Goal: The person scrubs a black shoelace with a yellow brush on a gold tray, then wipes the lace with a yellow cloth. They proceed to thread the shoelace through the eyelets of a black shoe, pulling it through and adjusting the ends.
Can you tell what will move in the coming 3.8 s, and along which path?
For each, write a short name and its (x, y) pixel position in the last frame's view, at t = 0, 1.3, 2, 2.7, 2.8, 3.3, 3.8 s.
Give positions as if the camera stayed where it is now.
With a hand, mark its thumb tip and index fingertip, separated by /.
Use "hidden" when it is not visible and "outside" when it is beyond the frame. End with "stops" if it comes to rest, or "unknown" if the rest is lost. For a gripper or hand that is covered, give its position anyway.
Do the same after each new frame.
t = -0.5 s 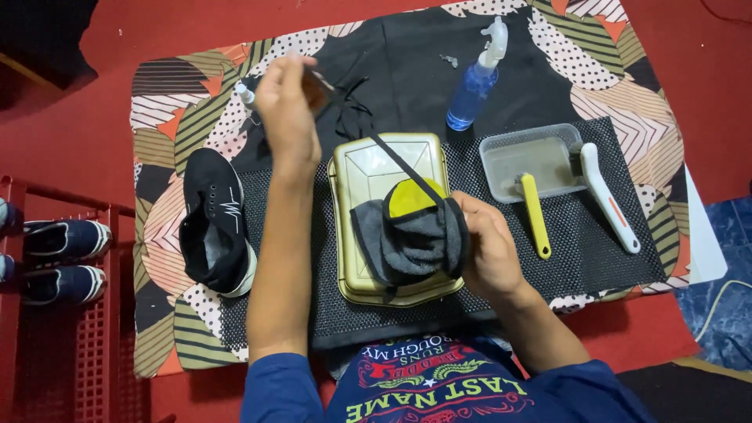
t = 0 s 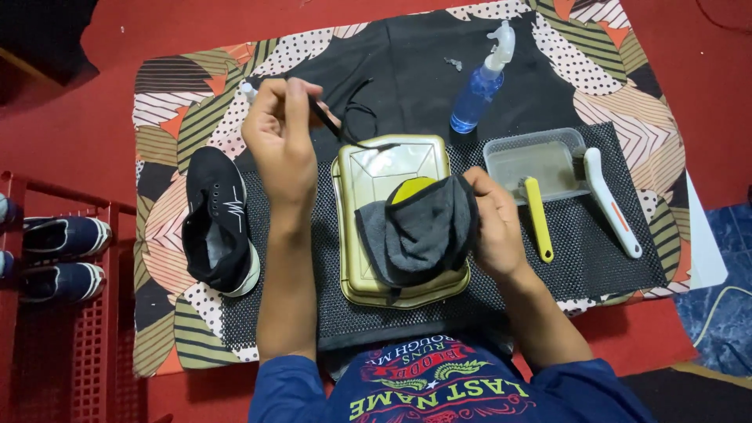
black shoelace: (331, 125) (328, 142) (333, 189) (333, 191) (332, 192) (339, 193) (343, 182)
grey and yellow cloth: (416, 229) (413, 204) (447, 167) (411, 200) (408, 195) (399, 108) (402, 96)
left hand: (296, 82)/(319, 98) (287, 96)/(308, 110) (318, 109)/(340, 124) (322, 112)/(344, 127) (323, 114)/(345, 129) (338, 111)/(343, 130) (342, 107)/(347, 126)
right hand: (466, 196)/(460, 204) (432, 200)/(419, 185) (499, 159)/(489, 140) (448, 172)/(423, 203) (443, 168)/(417, 186) (410, 82)/(394, 67) (371, 121)/(392, 76)

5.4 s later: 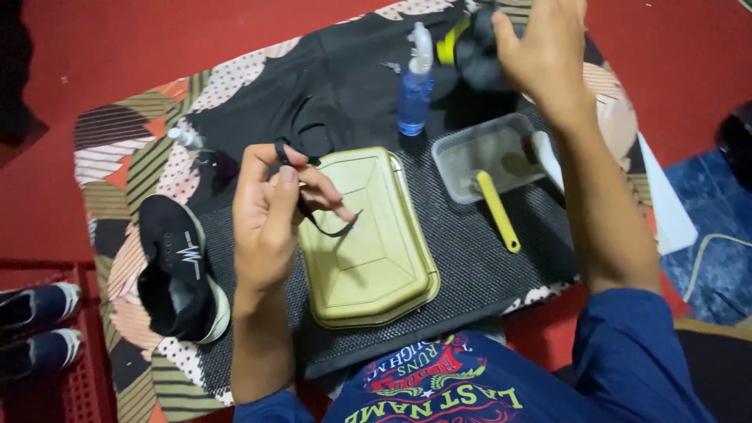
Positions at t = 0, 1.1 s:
black shoelace: (305, 211) (312, 174)
left hand: (289, 167)/(299, 167) (173, 124)/(189, 121)

